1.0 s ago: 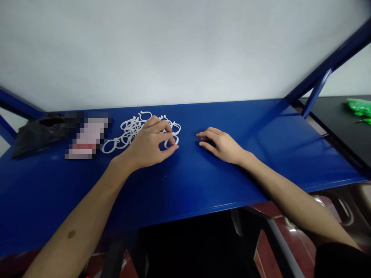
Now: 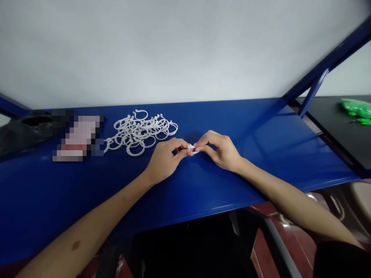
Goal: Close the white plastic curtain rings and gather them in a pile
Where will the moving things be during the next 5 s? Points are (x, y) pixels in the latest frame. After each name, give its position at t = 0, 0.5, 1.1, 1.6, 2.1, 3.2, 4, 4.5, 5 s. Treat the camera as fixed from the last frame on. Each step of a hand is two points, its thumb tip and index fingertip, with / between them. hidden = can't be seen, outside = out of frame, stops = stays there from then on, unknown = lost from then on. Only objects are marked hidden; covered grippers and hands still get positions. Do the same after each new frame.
white plastic curtain ring: (193, 149) (192, 152) (191, 153) (208, 134) hidden (221, 131) stops
white plastic curtain ring: hidden hidden hidden hidden (182, 139) (192, 153) (226, 129) (230, 129) (230, 129)
white plastic curtain ring: hidden hidden hidden hidden hidden hidden (162, 135) (192, 142) (191, 149)
left hand: (191, 149)/(191, 153) (190, 150)/(194, 156) (188, 151)/(191, 160) (174, 139)/(166, 135) (184, 146)/(182, 148) (185, 148)/(186, 154) (168, 131)/(164, 135) (190, 152)/(190, 151) (187, 146)/(186, 154)
right hand: (198, 147)/(196, 149) (199, 152)/(196, 157) (199, 152)/(195, 158) (209, 129)/(207, 129) (201, 137)/(198, 132) (197, 153)/(191, 153) (217, 124)/(213, 120) (197, 143)/(196, 138) (197, 147)/(197, 150)

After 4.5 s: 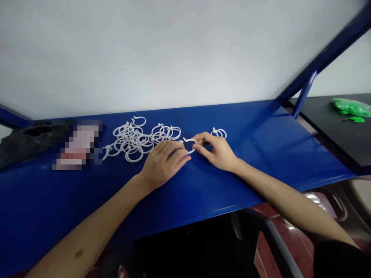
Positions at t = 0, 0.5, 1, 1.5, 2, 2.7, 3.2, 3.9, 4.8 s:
white plastic curtain ring: (189, 146) (188, 153) (211, 134) (217, 134) stops
white plastic curtain ring: hidden hidden hidden hidden (179, 141) (191, 145) (186, 147) (225, 121) (224, 129)
left hand: (188, 156)/(187, 155) (184, 150)/(183, 158) (184, 149)/(179, 145) (168, 142)/(165, 146) (180, 149)/(180, 149) (183, 148)/(185, 153) (182, 143)/(182, 144) (177, 143)/(177, 135) (164, 135)/(166, 136)
right hand: (194, 147)/(192, 142) (194, 151)/(194, 154) (212, 126)/(204, 127) (221, 127)/(218, 126) (209, 128)/(207, 126) (193, 145)/(189, 140) (190, 150)/(188, 147) (225, 116)/(222, 115) (222, 121)/(218, 121)

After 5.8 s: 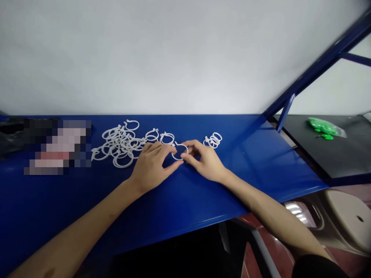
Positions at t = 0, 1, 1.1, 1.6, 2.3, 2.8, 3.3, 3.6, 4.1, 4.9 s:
white plastic curtain ring: (180, 151) (189, 161) (194, 150) (220, 131) (213, 132) (213, 132) (213, 132) (213, 132) hidden hidden
white plastic curtain ring: (167, 139) (167, 139) (167, 139) (167, 139) (172, 144) (181, 149) (179, 160) (179, 162) (217, 129) (210, 131)
left hand: (180, 159)/(176, 155) (184, 164)/(185, 168) (185, 163)/(185, 161) (169, 150)/(169, 147) (172, 149)/(167, 146) (177, 153)/(173, 156) (176, 157)/(176, 164) (176, 159)/(174, 167) (174, 154)/(176, 147) (171, 153)/(172, 150)
right hand: (184, 154)/(183, 146) (190, 156)/(179, 157) (200, 144)/(186, 146) (222, 126)/(218, 127) (216, 126)/(210, 126) (186, 151)/(186, 151) (185, 163)/(178, 160) (184, 164)/(176, 164) (217, 127)/(215, 118) (212, 128)/(213, 131)

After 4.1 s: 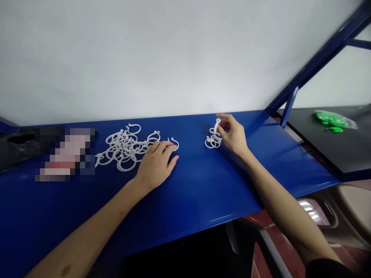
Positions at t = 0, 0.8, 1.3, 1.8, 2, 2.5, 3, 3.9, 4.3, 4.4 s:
white plastic curtain ring: (217, 127) (211, 130) (209, 131) (209, 131) (209, 131) (209, 131) (209, 131) hidden hidden hidden
white plastic curtain ring: (173, 144) (173, 144) (171, 148) (182, 152) (180, 155) (180, 163) (182, 162) (213, 133) (211, 132) hidden
left hand: (176, 155)/(177, 147) (173, 154)/(174, 151) (173, 153)/(172, 154) (182, 157)/(182, 151) (177, 152)/(178, 152) (176, 159)/(179, 166) (178, 157)/(180, 162) (162, 145)/(161, 140) (161, 142)/(160, 145) (163, 143)/(162, 144)
right hand: (217, 126)/(215, 116) (213, 127)/(214, 130) (219, 121)/(218, 123) (187, 150)/(187, 147) (185, 153)/(184, 153) (187, 163)/(181, 164) (187, 161)/(183, 162) (209, 130)/(208, 131) (212, 126)/(209, 127) (211, 128)/(207, 127)

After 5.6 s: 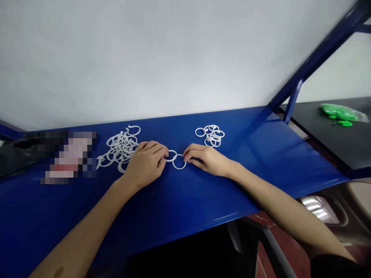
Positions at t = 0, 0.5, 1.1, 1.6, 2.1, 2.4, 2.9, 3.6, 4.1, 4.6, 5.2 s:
white plastic curtain ring: (180, 161) (183, 154) (179, 156) (181, 154) (175, 157) (177, 159) (178, 164) (179, 171) (188, 149) (200, 132) (198, 132)
white plastic curtain ring: (170, 156) (173, 158) (172, 149) (162, 149) (156, 146) (156, 146) (156, 146) (156, 146) (156, 146) (162, 144) (178, 162)
left hand: (163, 155)/(169, 157) (170, 159)/(173, 159) (170, 148)/(165, 151) (159, 145)/(158, 143) (174, 151)/(175, 150) (176, 153)/(177, 152) (179, 158)/(181, 162) (182, 162)/(183, 161) (173, 152)/(173, 151) (162, 149)/(161, 149) (181, 170)/(177, 163)
right hand: (189, 160)/(185, 163) (193, 151)/(191, 153) (189, 157)/(185, 156) (191, 155)/(188, 153) (186, 157)/(185, 149) (183, 158)/(183, 157) (185, 164)/(182, 164) (187, 164)/(182, 163) (198, 144)/(193, 147) (209, 128)/(199, 128) (188, 157)/(178, 146)

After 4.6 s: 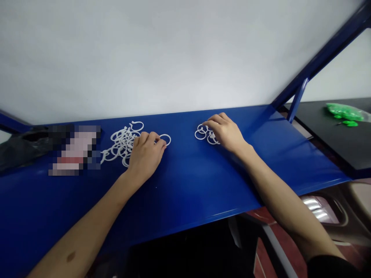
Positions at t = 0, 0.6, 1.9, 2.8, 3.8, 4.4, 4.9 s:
white plastic curtain ring: (165, 140) (181, 158) (186, 153) hidden hidden hidden hidden
white plastic curtain ring: hidden (150, 144) (150, 144) (170, 143) (183, 157) (199, 138) (213, 134)
left hand: (165, 145)/(164, 145) (183, 166)/(179, 159) (180, 152)/(180, 153) (171, 151)/(172, 154) (178, 152)/(179, 156) (165, 142)/(166, 139) (146, 144)/(140, 147)
right hand: (212, 126)/(202, 126) (191, 153)/(181, 142) (190, 150)/(187, 151) (198, 138)/(197, 137) (187, 157)/(183, 157) (202, 133)/(200, 134) (217, 126)/(215, 127)

